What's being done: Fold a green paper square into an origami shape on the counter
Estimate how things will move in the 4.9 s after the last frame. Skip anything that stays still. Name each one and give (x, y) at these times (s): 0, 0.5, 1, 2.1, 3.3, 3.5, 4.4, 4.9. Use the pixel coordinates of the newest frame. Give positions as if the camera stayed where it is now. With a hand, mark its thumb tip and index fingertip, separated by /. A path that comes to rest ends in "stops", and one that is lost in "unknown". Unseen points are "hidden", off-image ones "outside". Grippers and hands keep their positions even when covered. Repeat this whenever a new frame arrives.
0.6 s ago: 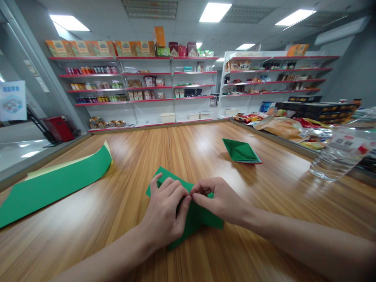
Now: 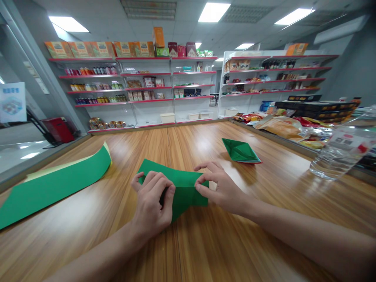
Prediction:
green origami paper with a pointed flap: (176, 188) (172, 186) (182, 189) (191, 197) (197, 229) stops
left hand: (171, 187)/(173, 195) (165, 181)/(166, 190) (180, 185)/(181, 192) (170, 178)/(170, 178) (190, 231)/(201, 229) (192, 236)/(200, 233) (191, 239)/(203, 231) (192, 239)/(202, 229)
right hand: (198, 186)/(198, 190) (209, 177)/(205, 183) (196, 189)/(191, 181) (196, 186)/(197, 191) (202, 217)/(204, 204) (201, 214)/(204, 203) (204, 178)/(209, 176) (205, 193)/(209, 193)

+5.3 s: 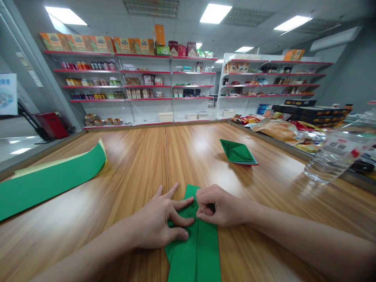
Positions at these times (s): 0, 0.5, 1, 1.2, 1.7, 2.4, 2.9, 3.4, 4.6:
green origami paper with a pointed flap: (194, 230) (194, 225) (195, 224) (195, 224) (193, 223) (193, 218) (192, 215) stops
left hand: (187, 240)/(197, 233) (188, 228)/(195, 214) (186, 221)/(194, 210) (185, 222)/(194, 209) (187, 223)/(193, 209) (194, 235)/(192, 199) (192, 231)/(192, 198) (187, 229)/(191, 198) (188, 228)/(191, 197)
right hand: (203, 215)/(214, 215) (200, 202)/(208, 204) (201, 216)/(209, 217) (200, 221)/(208, 222) (203, 241)/(212, 241) (199, 207)/(205, 209) (200, 220)/(208, 220) (205, 246)/(214, 245) (196, 207)/(206, 209)

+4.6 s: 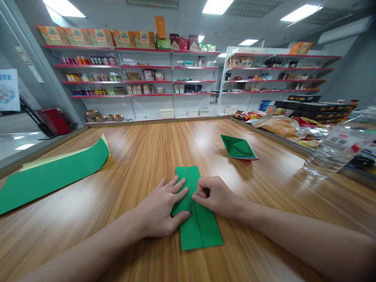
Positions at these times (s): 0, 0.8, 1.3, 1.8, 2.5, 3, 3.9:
left hand: (189, 216)/(192, 189) (188, 217)/(191, 190) (189, 217)/(191, 190) (188, 225)/(196, 195) stops
right hand: (197, 198)/(206, 199) (200, 210)/(208, 211) (210, 255)/(220, 250) (200, 197)/(208, 200) (202, 214)/(211, 216) (200, 206)/(209, 208) (200, 247)/(210, 243)

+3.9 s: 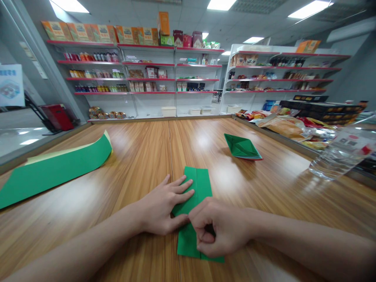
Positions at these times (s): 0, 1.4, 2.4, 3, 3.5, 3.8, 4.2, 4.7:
green origami paper with a pointed flap: (195, 209) (202, 228) (208, 234) (208, 234) (206, 232) (204, 230) (190, 189) (177, 174)
left hand: (188, 222)/(199, 194) (190, 262)/(210, 216) outside/(216, 237) outside/(218, 236) outside/(216, 234) (190, 279)/(213, 224) (182, 195)/(190, 180) (173, 178)/(174, 167)
right hand: (203, 246)/(213, 242) (212, 213)/(216, 206) (217, 204)/(220, 196) (219, 192)/(223, 187) (218, 190)/(218, 184) (215, 182)/(216, 179) (208, 174)/(203, 175) unknown

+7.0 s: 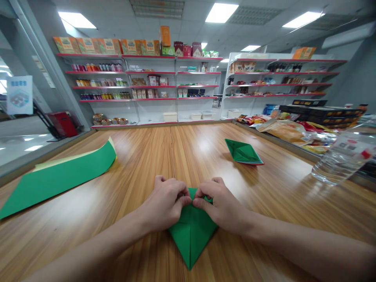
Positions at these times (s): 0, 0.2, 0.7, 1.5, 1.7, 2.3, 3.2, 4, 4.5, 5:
green origami paper with a pointed flap: (192, 220) (193, 206) (194, 169) (186, 180) (180, 176) (182, 173) (179, 171) (188, 192) (195, 200) (194, 200)
left hand: (188, 198)/(187, 203) (181, 185)/(178, 193) (176, 172)/(174, 176) (198, 191)/(205, 200) (190, 184)/(193, 179) (184, 178)/(182, 174) (173, 171)/(173, 170) (183, 190)/(182, 175) (188, 203)/(193, 184) (190, 210)/(191, 184)
right hand: (195, 200)/(198, 204) (199, 190)/(202, 194) (206, 179)/(203, 176) (197, 185)/(198, 182) (201, 175)/(213, 152) (204, 171)/(205, 184) (203, 185)/(207, 207) unknown

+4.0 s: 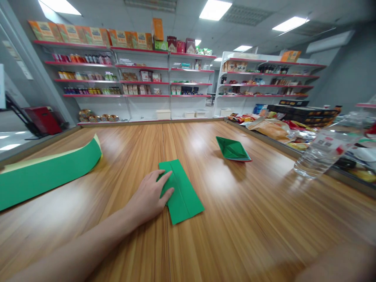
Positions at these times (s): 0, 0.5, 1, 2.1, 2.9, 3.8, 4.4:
green origami paper with a pointed flap: (178, 190) (184, 198) (183, 198) (182, 199) (182, 198) (183, 198) (185, 198)
left hand: (173, 188)/(173, 173) (178, 201)/(183, 182) (179, 208)/(181, 181) unknown

